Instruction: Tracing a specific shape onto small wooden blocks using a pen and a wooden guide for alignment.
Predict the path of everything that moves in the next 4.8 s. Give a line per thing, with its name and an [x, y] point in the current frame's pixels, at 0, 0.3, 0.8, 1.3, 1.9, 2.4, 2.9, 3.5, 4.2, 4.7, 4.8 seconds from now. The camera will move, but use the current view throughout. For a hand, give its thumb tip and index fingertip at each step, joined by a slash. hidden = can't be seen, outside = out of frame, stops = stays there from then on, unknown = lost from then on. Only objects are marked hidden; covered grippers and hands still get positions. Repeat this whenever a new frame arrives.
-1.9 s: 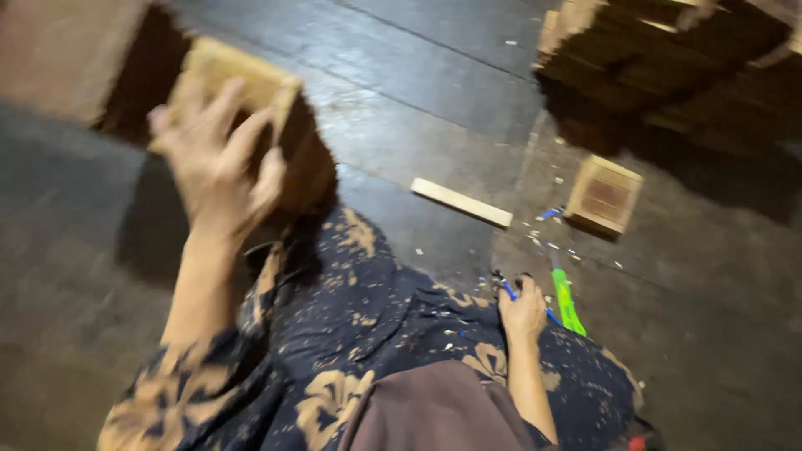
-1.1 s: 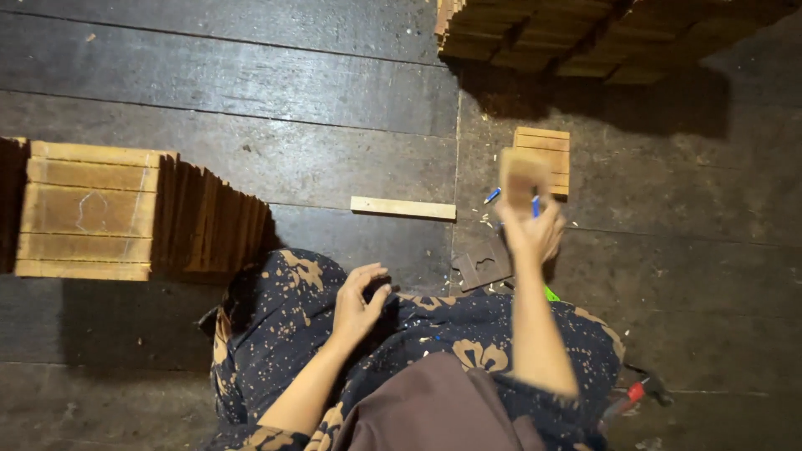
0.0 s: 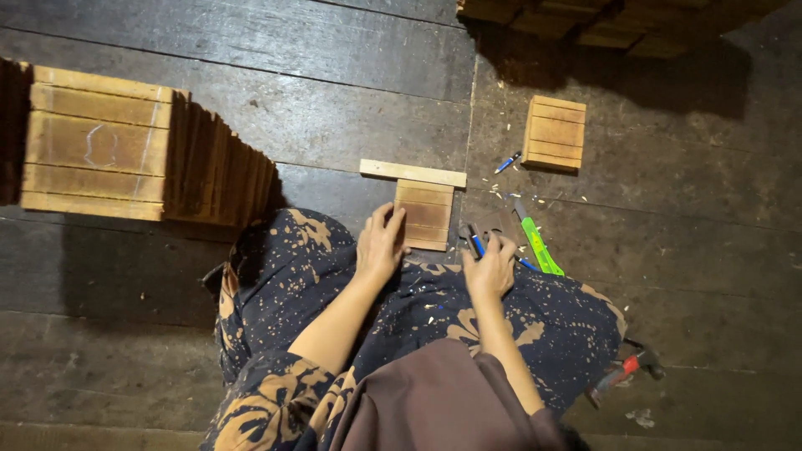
blue pen: [477, 243] [469, 246] [421, 257] [427, 253] [425, 241] [475, 251] [472, 235] [467, 218] [464, 278] [467, 217] [468, 223]
dark brown cut-out template: [486, 229] [479, 231] [426, 220] stops
left hand: [406, 251]/[402, 211] [404, 252]/[400, 211] [400, 227]/[395, 207] [407, 239]/[402, 213] [407, 241]/[402, 209] [414, 247]/[410, 211] stops
right hand: [463, 255]/[488, 237] [465, 256]/[480, 244] [426, 267]/[426, 236] [427, 259]/[433, 236] [427, 248]/[431, 225] [462, 237]/[458, 234] [462, 222]/[464, 220] [456, 202]/[456, 196] [447, 262]/[445, 262] [455, 204]/[456, 200] [454, 209]/[455, 206]

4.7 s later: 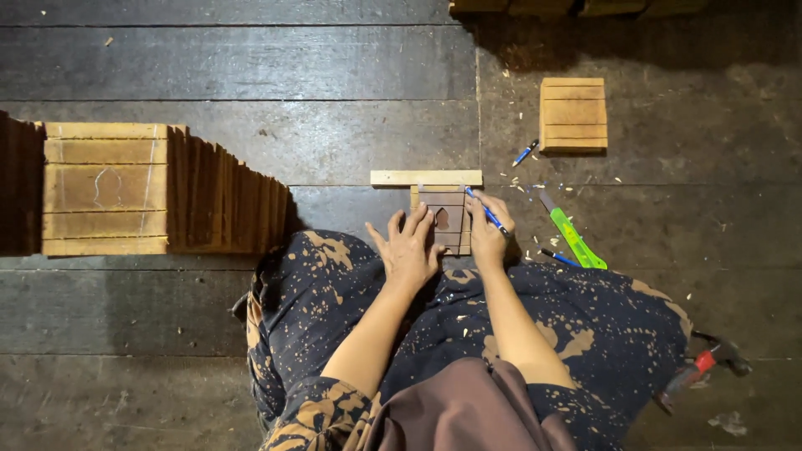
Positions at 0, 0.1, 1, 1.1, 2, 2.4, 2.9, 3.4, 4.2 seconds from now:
blue pen: [489, 213] [491, 219] [450, 276] [439, 277] [422, 267] [414, 262] [424, 303] [492, 220] [454, 187]
left hand: [437, 251]/[430, 216] [436, 249]/[431, 215] [432, 217]/[429, 207] [430, 207]/[427, 186] [426, 188]/[428, 153] [428, 192]/[428, 155] [430, 197]/[427, 159] [422, 232]/[429, 211] [424, 236]/[426, 210]
right hand: [474, 201]/[474, 196] [473, 205]/[473, 202] [436, 258]/[429, 249] [427, 251]/[422, 246] [424, 255]/[421, 258] [418, 233]/[418, 247] [420, 281]/[419, 280] [471, 216]/[474, 209] [436, 186]/[434, 179]

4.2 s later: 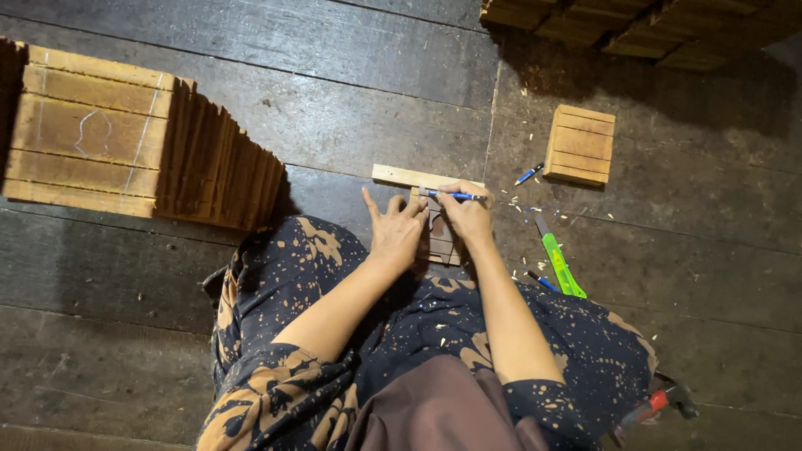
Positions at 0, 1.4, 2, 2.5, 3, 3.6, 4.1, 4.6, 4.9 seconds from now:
blue pen: [457, 195] [457, 246] [451, 250] [461, 244] [460, 244] [450, 261] [441, 225] stops
left hand: [420, 239]/[426, 213] [418, 236]/[426, 214] [414, 229]/[428, 214] [418, 234]/[426, 213] [422, 234]/[427, 214] [410, 237]/[426, 210] [407, 234]/[425, 211] [412, 227]/[425, 213] [415, 223]/[425, 214]
right hand: [439, 191]/[439, 184] [446, 233]/[444, 233] [438, 239]/[435, 239] [443, 232]/[442, 232] [442, 240]/[441, 237] [443, 254]/[434, 246] [430, 237]/[430, 233] [428, 231]/[428, 235] [427, 237]/[424, 242]

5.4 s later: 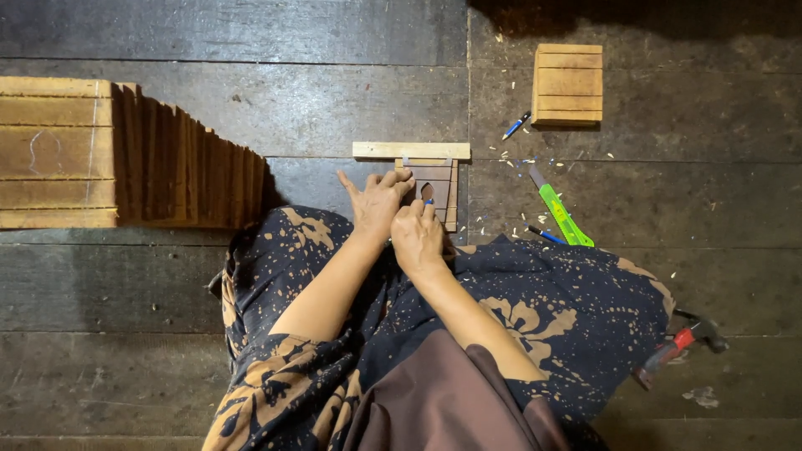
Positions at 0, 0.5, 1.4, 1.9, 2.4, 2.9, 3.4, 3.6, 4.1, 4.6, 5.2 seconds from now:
blue pen: [429, 203] [436, 191] [449, 170] [443, 169] [457, 209] [449, 211] [451, 202] [448, 225] [431, 269] [432, 272] [438, 270]
left hand: [400, 197]/[412, 186] [401, 206]/[404, 194] [407, 219]/[409, 189] [406, 219]/[408, 190] [402, 221]/[408, 190] [399, 216]/[407, 190] [402, 220]/[407, 192] [405, 217]/[408, 192] [405, 216]/[407, 191] [406, 217]/[405, 192] [410, 220]/[408, 191]
right hand: [411, 216]/[411, 220] [412, 199]/[413, 191] [431, 187]/[431, 184] [439, 178]/[432, 181] [436, 201]/[437, 197] [430, 206]/[427, 202] [432, 206]/[431, 203] [432, 221]/[425, 220] [421, 252]/[411, 247] [422, 255]/[410, 252] [432, 251]/[426, 249]

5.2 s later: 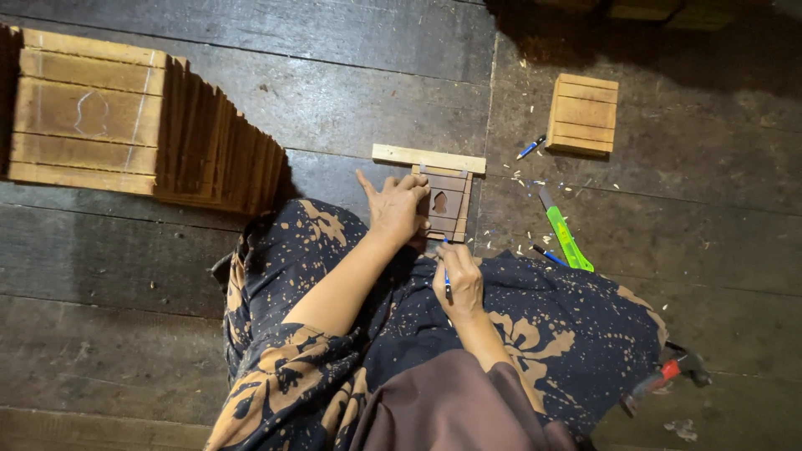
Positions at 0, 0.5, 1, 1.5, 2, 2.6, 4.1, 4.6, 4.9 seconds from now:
blue pen: [447, 276] [451, 251] [490, 237] [491, 230] [488, 228] [496, 230] [473, 237] [513, 214] [513, 217]
dark brown cut-out template: [441, 204] [447, 202] [512, 208] [500, 215] [496, 197] stops
grooved wooden block: [439, 203] [439, 203] [443, 202] [429, 203] [102, 95] [80, 111] stops
grooved wooden block: [584, 113] [584, 113] [584, 113] [584, 113] [584, 113] [584, 113] [447, 204] [462, 207] [460, 196]
left hand: [424, 224]/[425, 195] [424, 209]/[429, 188] [458, 215]/[438, 174] [455, 226]/[440, 176] [158, 162]/[121, 65] [158, 146]/[137, 91] [421, 191]/[424, 180] [425, 190]/[417, 187] [431, 192]/[417, 165]
right hand: [443, 256]/[437, 253] [438, 241]/[442, 216] [487, 245]/[503, 224] [487, 236]/[503, 221] [487, 234]/[504, 219] [486, 231]/[505, 214] [438, 242]/[468, 218] [493, 206]/[495, 203] [486, 211]/[500, 201]

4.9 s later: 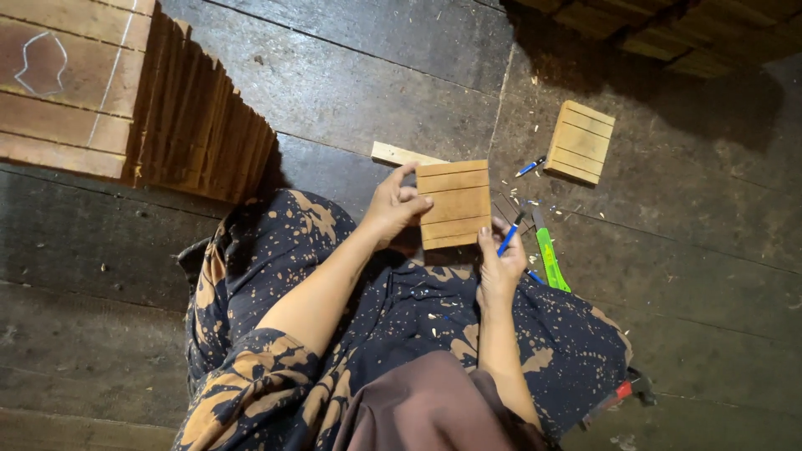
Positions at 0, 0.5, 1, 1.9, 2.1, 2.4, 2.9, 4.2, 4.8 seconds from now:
blue pen: [509, 236] [503, 236] [497, 218] [496, 218] [480, 209] [478, 206] [506, 223] [460, 236] [454, 236]
dark brown cut-out template: [505, 215] [505, 215] [505, 215] [505, 215] [505, 215] [505, 215] [511, 223] [434, 217] [432, 213]
grooved wooden block: [454, 204] [465, 202] [442, 220] [446, 217] [432, 216] [433, 214] stops
left hand: [431, 201]/[418, 168] [435, 201]/[441, 183] [427, 213]/[420, 181] [418, 238]/[418, 205] [405, 252]/[400, 201] [396, 253]/[395, 202] [399, 245]/[412, 188] [410, 214]/[410, 189] [411, 221]/[413, 190]
right hand: [484, 226]/[497, 217] [479, 225]/[495, 218] [474, 219]/[480, 209] [466, 219]/[478, 227] [450, 211]/[465, 202] [449, 211]/[466, 202] [466, 238]/[513, 211] [431, 248]/[462, 229] [429, 248]/[457, 226]

